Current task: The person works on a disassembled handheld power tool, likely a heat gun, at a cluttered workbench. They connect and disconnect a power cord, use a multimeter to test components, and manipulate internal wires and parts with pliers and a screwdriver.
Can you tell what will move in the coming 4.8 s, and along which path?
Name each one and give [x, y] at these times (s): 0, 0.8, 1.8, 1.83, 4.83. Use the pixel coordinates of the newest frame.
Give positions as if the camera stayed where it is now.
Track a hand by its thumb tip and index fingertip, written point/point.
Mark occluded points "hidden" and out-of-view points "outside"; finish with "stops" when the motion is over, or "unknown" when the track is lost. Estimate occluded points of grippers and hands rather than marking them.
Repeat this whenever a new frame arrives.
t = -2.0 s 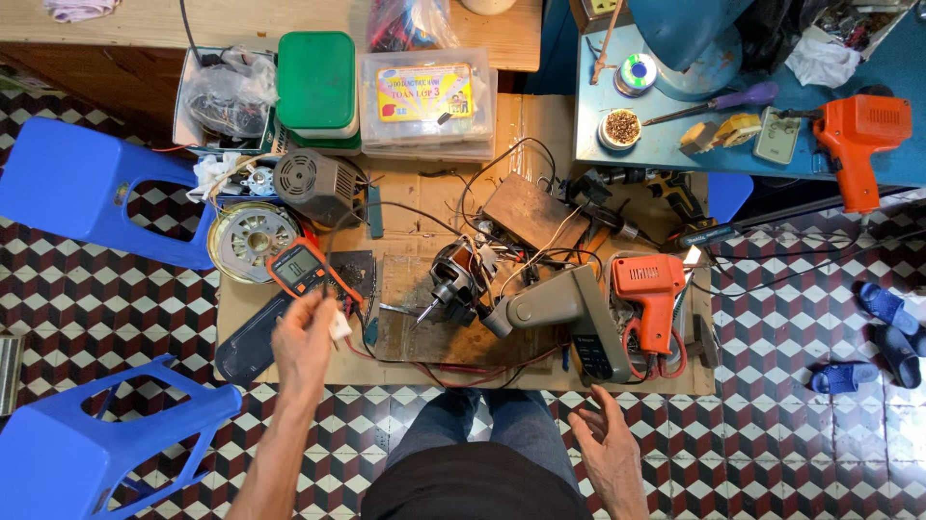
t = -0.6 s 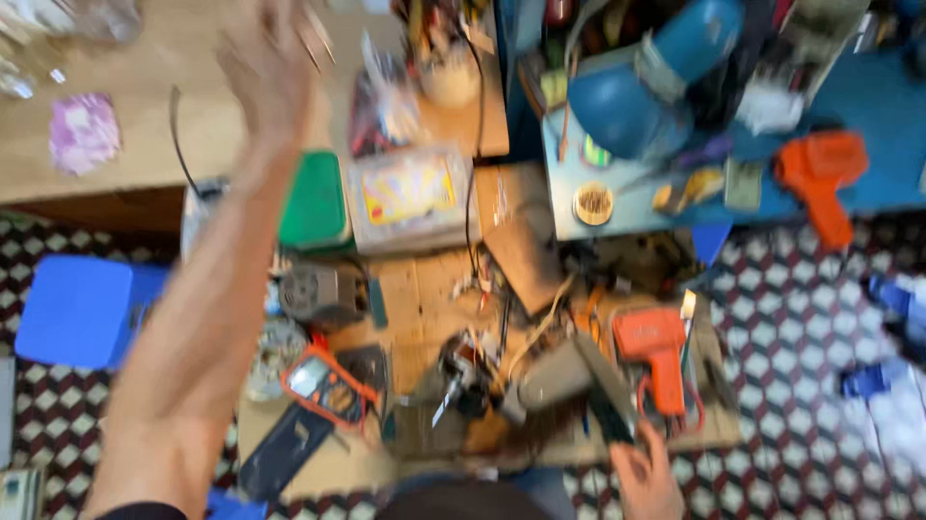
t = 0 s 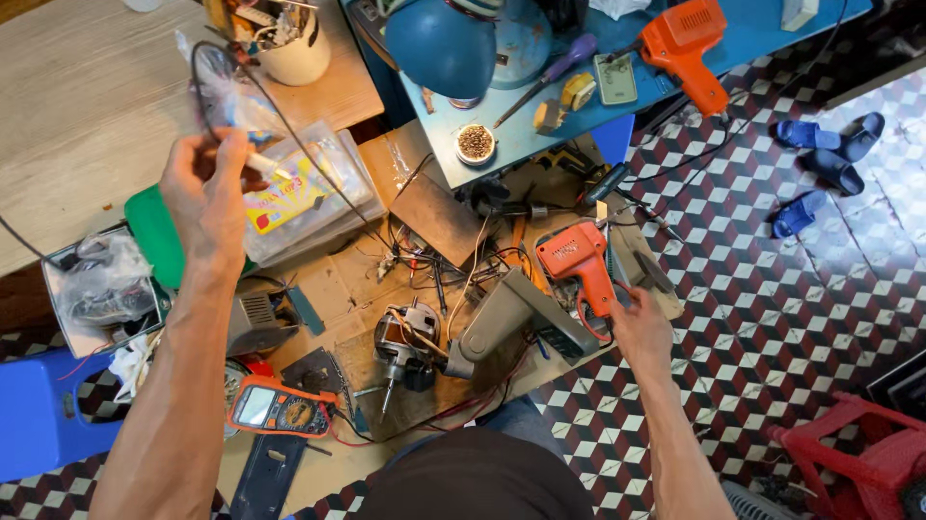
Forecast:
black power cord with white plug: [260, 163] [350, 241] [353, 252] [353, 252] [365, 17]
grey appliance housing with exposed motor: [503, 313] [494, 342] [496, 332] [494, 332] [504, 326]
left hand: [235, 135]/[234, 139] [331, 225]/[326, 223] [332, 241]/[332, 237] [332, 241]/[331, 236] [382, 13]/[363, 15]
right hand: [610, 302]/[633, 290] [511, 324]/[491, 328] [506, 333]/[500, 322] [505, 334]/[499, 322] [567, 329]/[567, 309]

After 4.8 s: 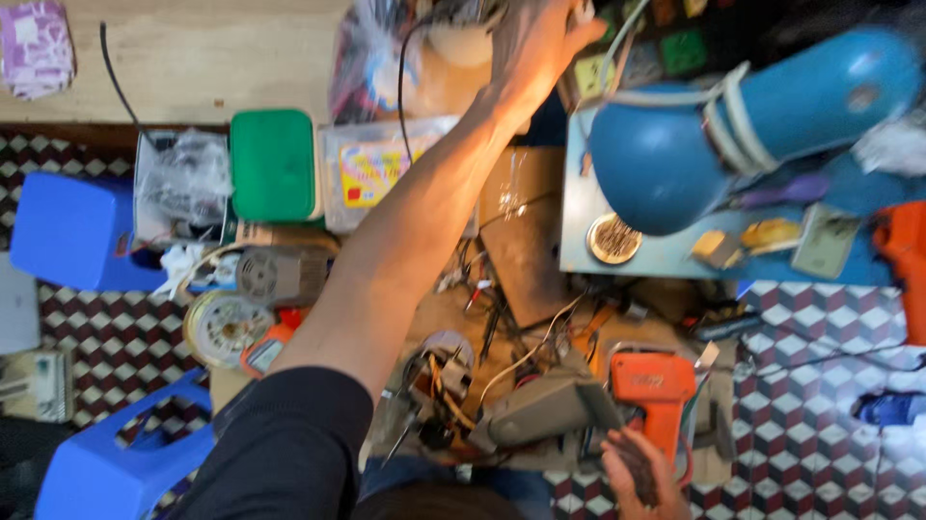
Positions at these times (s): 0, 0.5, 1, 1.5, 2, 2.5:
black power cord with white plug: [582, 14] [503, 126] [407, 263] stops
right hand: [611, 447]/[622, 422] [661, 499]/[673, 475] [622, 512]/[636, 485] outside/[573, 518] outside outside

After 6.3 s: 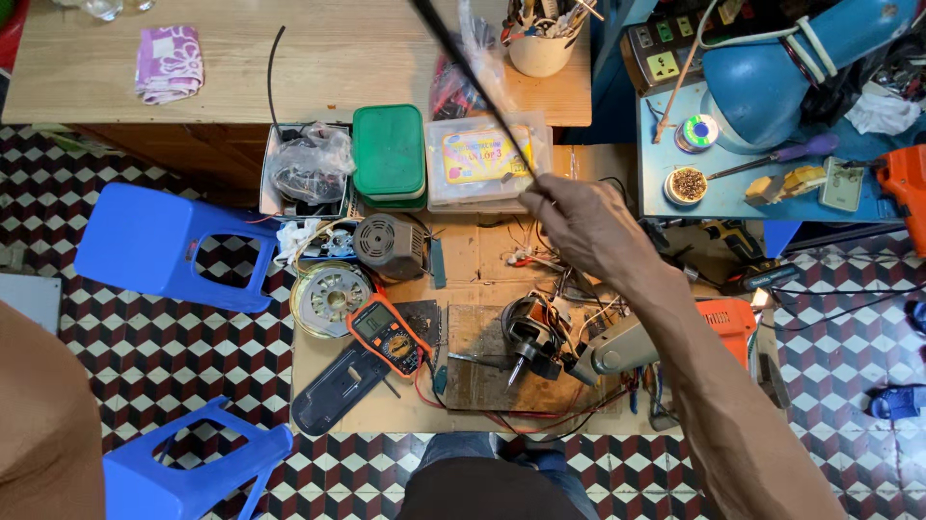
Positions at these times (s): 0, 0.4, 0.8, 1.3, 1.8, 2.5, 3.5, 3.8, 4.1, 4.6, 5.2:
black power cord with white plug: [480, 95] [261, 64] [371, 172] [440, 227] [505, 182] [503, 195] [442, 282] stops
grey appliance housing with exposed motor: [622, 347] [622, 347] [622, 347] [622, 347] [622, 347] [622, 347] [694, 358] [695, 321] stops
black power cord with yellowish plug: hidden hidden hidden hidden hidden hidden [655, 267] [690, 298] [706, 277] [647, 296] [668, 260]
right hand: [521, 196]/[526, 199] [731, 17]/[650, 69] [621, 59]/[570, 59] [846, 320]/[818, 285] outside outside [733, 413]/[713, 398] [734, 265]/[705, 266] [737, 295]/[722, 279] [708, 313]/[678, 293] [678, 269]/[669, 251]

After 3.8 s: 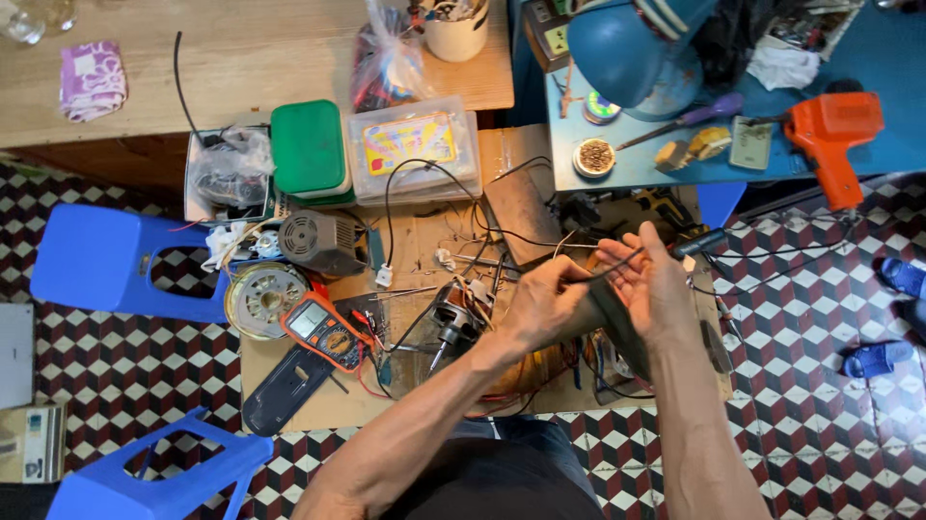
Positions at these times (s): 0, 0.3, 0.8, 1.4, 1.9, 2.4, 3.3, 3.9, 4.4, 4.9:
black power cord with yellowish plug: [608, 270] [616, 247] [560, 271] [573, 234] [641, 264] [606, 322] [745, 288] [644, 149] [535, 236] [384, 215]
flat copper-brown plate: [522, 217] [522, 217] [522, 217] [522, 217] [501, 214] [513, 245] stops
left hand: [581, 286]/[581, 276] [565, 283]/[587, 278] [555, 251]/[561, 269] [568, 290]/[577, 298] [541, 249]/[543, 230] [499, 203]/[489, 219] [557, 284]/[574, 249] [557, 187]/[552, 191] [502, 175]/[529, 201] [304, 102]/[354, 109]
right hand: [647, 233]/[624, 237] [640, 262]/[628, 248] [610, 282]/[587, 265] [587, 241]/[581, 225] [662, 282]/[663, 267] [677, 370]/[672, 365] [797, 369]/[795, 361] [750, 276]/[723, 253] [495, 91]/[477, 46] [435, 75]/[445, 49]

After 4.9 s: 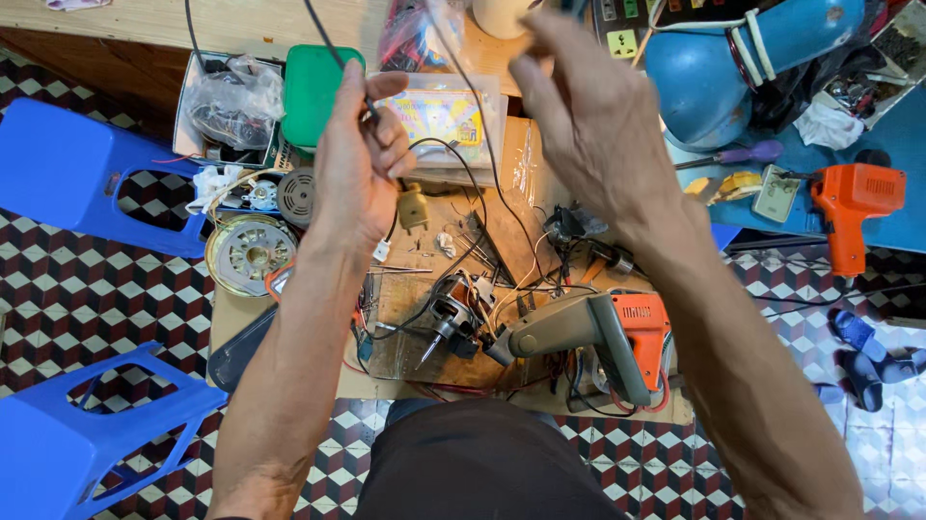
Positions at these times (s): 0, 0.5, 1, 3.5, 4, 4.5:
black power cord with yellowish plug: [412, 208] [497, 185] [542, 191] hidden [464, 65] [464, 65]
left hand: [350, 71]/[401, 88] [464, 113]/[495, 113] [546, 198]/[559, 164] unknown
right hand: [511, 84]/[523, 53] [499, 197]/[510, 168] [567, 175]/[565, 154] [641, 445]/[660, 431] [597, 425]/[609, 406] [548, 400]/[542, 383]

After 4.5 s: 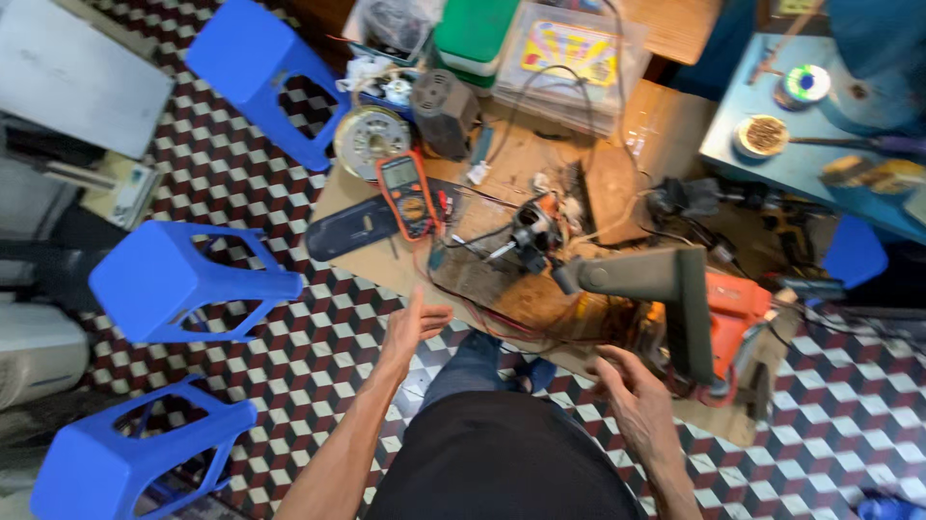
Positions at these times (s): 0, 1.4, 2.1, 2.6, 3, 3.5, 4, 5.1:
small grey-green remote control: outside outside outside outside outside outside [792, 437] [545, 442]
left hand: [412, 287]/[444, 306] [559, 324]/[567, 285] [445, 240]/[442, 214] [485, 197]/[493, 175] [444, 223]/[439, 198] [424, 239]/[412, 210] [438, 215]/[442, 184] [429, 319]/[439, 302]
right hand: [605, 361]/[602, 349] [614, 342]/[649, 291] [543, 298]/[592, 247] [719, 369]/[712, 358] [904, 231]/outside [923, 297]/outside [752, 406]/[750, 384] [564, 419]/[554, 410]

